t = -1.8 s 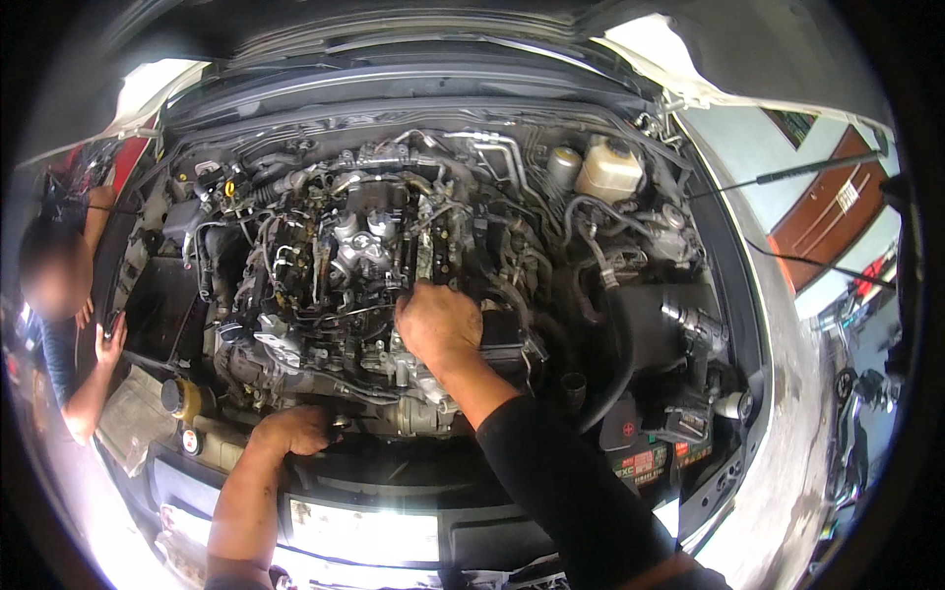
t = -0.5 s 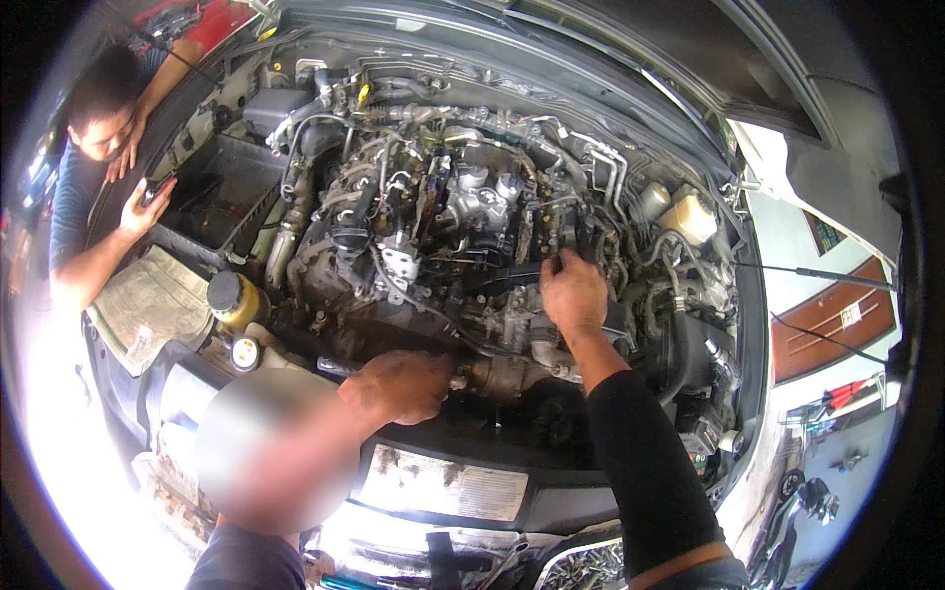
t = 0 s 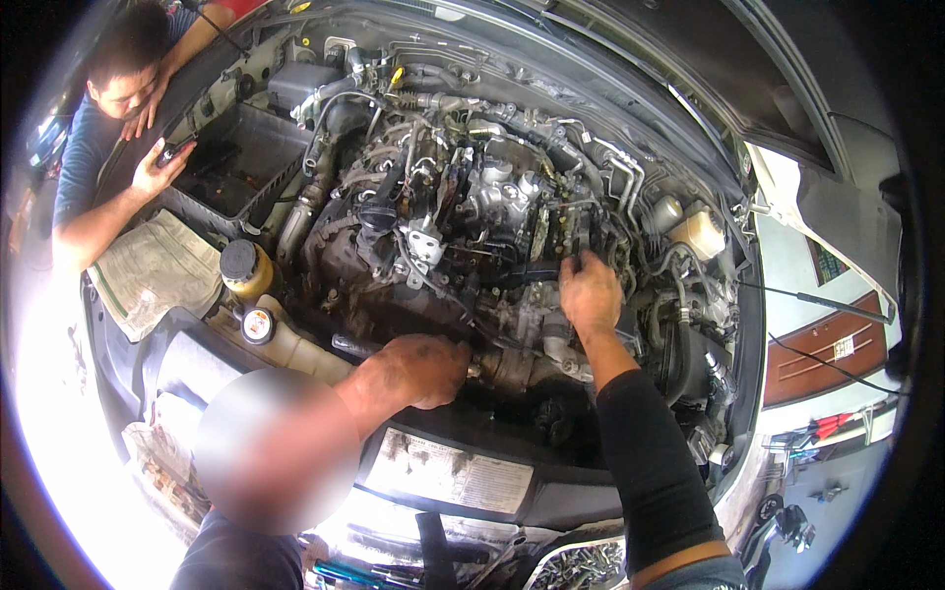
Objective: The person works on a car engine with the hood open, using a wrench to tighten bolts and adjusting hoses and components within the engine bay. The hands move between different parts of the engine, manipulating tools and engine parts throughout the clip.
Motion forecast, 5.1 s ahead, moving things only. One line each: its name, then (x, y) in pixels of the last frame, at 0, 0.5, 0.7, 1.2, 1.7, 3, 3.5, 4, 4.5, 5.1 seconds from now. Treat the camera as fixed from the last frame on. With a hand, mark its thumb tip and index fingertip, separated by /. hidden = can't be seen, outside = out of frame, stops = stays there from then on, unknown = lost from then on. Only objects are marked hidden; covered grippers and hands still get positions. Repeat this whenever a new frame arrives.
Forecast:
right hand: (570, 261)/(584, 257) (570, 259)/(586, 254) (571, 258)/(584, 256) (561, 261)/(570, 268) (557, 261)/(566, 269) (560, 259)/(566, 268) (561, 259)/(567, 268) (560, 259)/(567, 269) (561, 258)/(566, 272) (555, 260)/(559, 271)

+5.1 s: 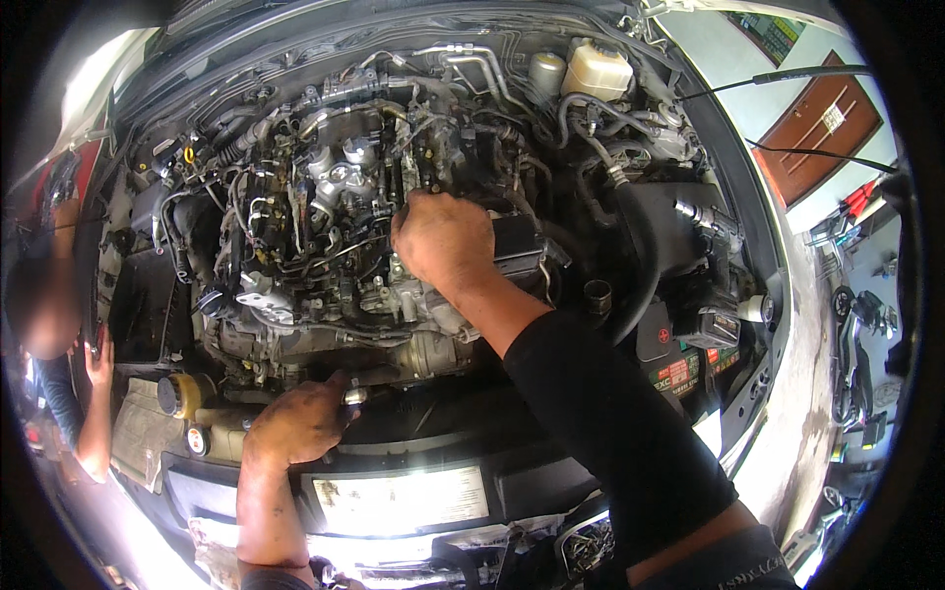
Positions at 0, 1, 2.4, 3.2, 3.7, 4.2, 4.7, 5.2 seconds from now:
left hand: (352, 411)/(343, 377) (363, 411)/(371, 393) (366, 414)/(366, 380) (358, 421)/(356, 395) stops
right hand: (403, 218)/(421, 224) (389, 209)/(397, 186) (397, 205)/(400, 198) (384, 211)/(384, 213) (369, 145)/(403, 142) (369, 143)/(391, 129) (340, 147)/(380, 139) (342, 150)/(378, 133)

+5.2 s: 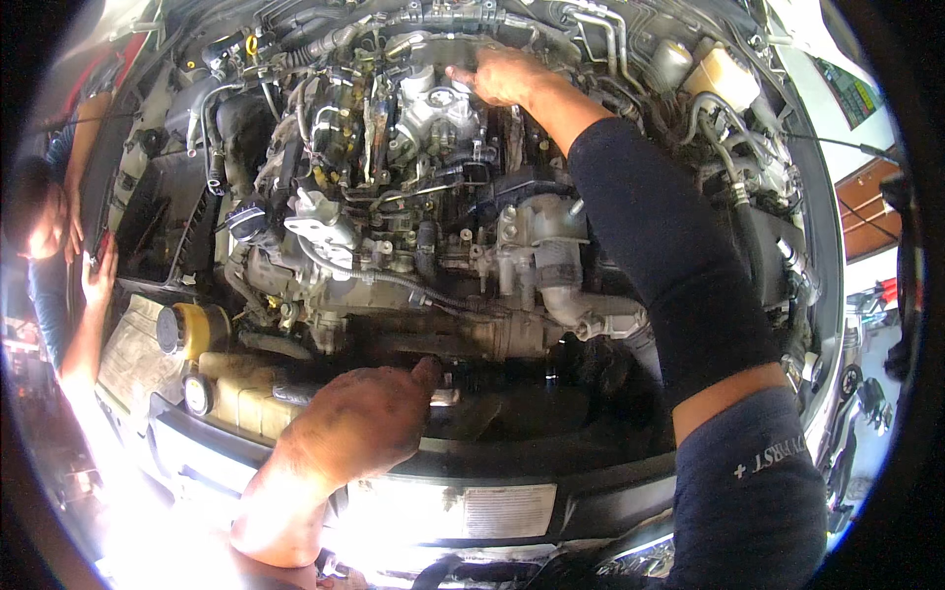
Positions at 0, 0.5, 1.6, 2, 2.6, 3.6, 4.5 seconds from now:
ratchet wrench with black handle: (363, 395) (353, 392) (356, 397) (354, 395) (371, 409) (372, 403) (386, 406)
left hand: (411, 399)/(420, 377) (403, 406)/(405, 375) (415, 405)/(411, 392) (440, 411)/(418, 391) (457, 416)/(444, 397) (439, 414)/(436, 390) (458, 411)/(443, 397)
right hand: (443, 75)/(484, 69) (454, 39)/(481, 48) (479, 62)/(474, 49) (471, 58)/(483, 70) (495, 55)/(517, 68) (481, 43)/(492, 43) (474, 69)/(457, 51)

